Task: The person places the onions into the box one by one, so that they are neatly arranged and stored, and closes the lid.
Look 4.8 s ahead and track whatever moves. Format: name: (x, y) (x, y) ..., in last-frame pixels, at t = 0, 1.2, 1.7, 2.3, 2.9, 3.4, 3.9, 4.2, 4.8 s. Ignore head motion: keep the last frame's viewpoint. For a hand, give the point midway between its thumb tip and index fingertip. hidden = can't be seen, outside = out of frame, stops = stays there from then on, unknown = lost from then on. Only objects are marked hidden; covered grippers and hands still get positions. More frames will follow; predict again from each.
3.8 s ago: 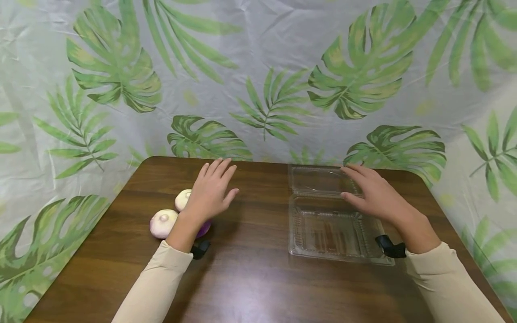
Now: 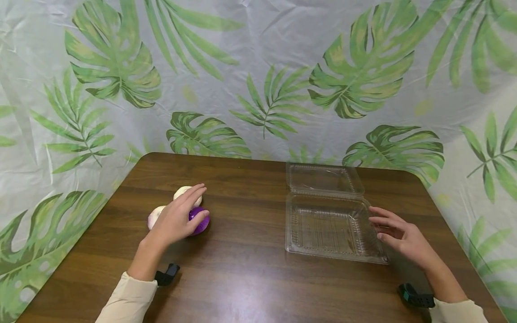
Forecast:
large white onion with pinkish tint: (158, 219) (158, 219) (158, 219) (165, 220) (161, 218) (157, 217) (161, 200) (164, 196) (187, 184)
left hand: (212, 200) (168, 211) (167, 217) (170, 218) (165, 216) (161, 214) (164, 198) (167, 195) (190, 182)

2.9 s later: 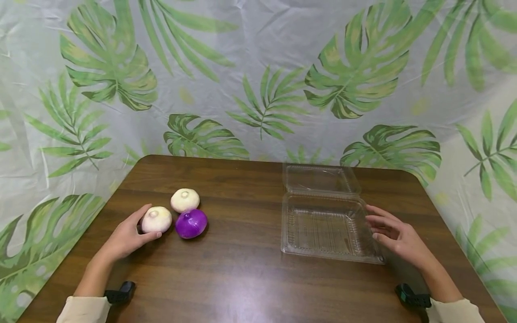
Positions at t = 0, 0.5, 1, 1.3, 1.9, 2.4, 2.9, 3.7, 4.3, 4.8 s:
large white onion with pinkish tint: (157, 221) (153, 219) (156, 203) (159, 199) (182, 186) (209, 181) (235, 178) (279, 192) (305, 213) (324, 222)
left hand: (163, 218) (158, 217) (161, 201) (163, 198) (186, 184) (212, 180) (239, 176) (284, 189) (310, 208) (328, 217)

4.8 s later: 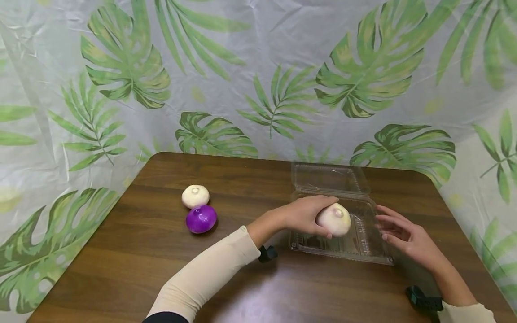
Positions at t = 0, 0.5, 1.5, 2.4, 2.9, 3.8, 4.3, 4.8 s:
large white onion with pinkish tint: (334, 221) (347, 230) (351, 239) (357, 239) stops
left hand: (337, 216) (350, 227) (354, 236) (356, 237) (358, 236) (356, 228) (323, 211) (268, 196)

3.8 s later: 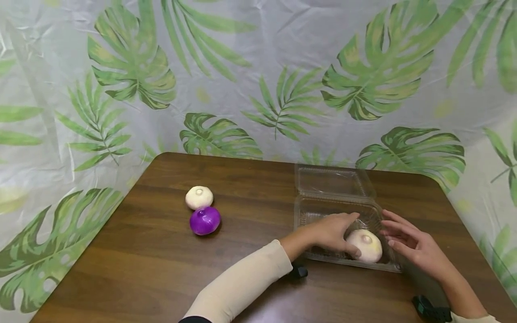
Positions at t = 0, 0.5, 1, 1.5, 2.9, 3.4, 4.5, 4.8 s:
left hand: (362, 232) (328, 215) (272, 199) (223, 207) (212, 221) (212, 224) (213, 222) (217, 216)

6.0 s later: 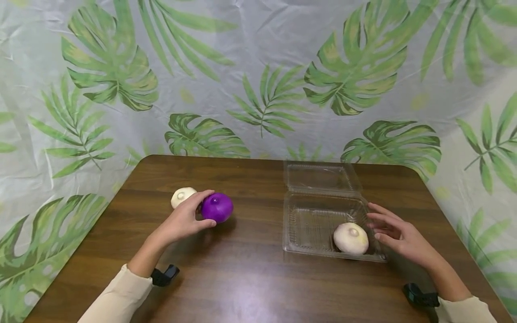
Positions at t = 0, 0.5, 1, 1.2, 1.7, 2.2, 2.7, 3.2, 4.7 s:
purple onion: (217, 208) (222, 208) (231, 207) (240, 208) (256, 210) (266, 209) (300, 209) (313, 206) (324, 216)
left hand: (220, 206) (224, 207) (235, 206) (243, 206) (259, 209) (268, 208) (301, 207) (316, 204) (325, 213)

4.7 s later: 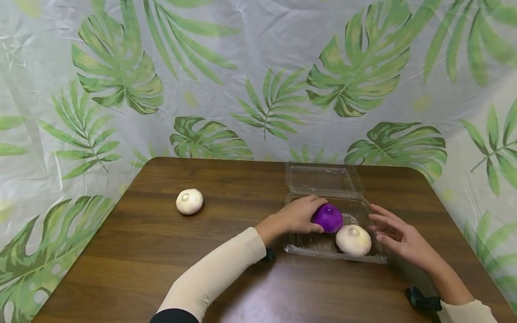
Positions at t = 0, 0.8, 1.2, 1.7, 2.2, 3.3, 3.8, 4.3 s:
left hand: (328, 215) (328, 214) (326, 212) (316, 208) (274, 215) (189, 201) (191, 198) (194, 198)

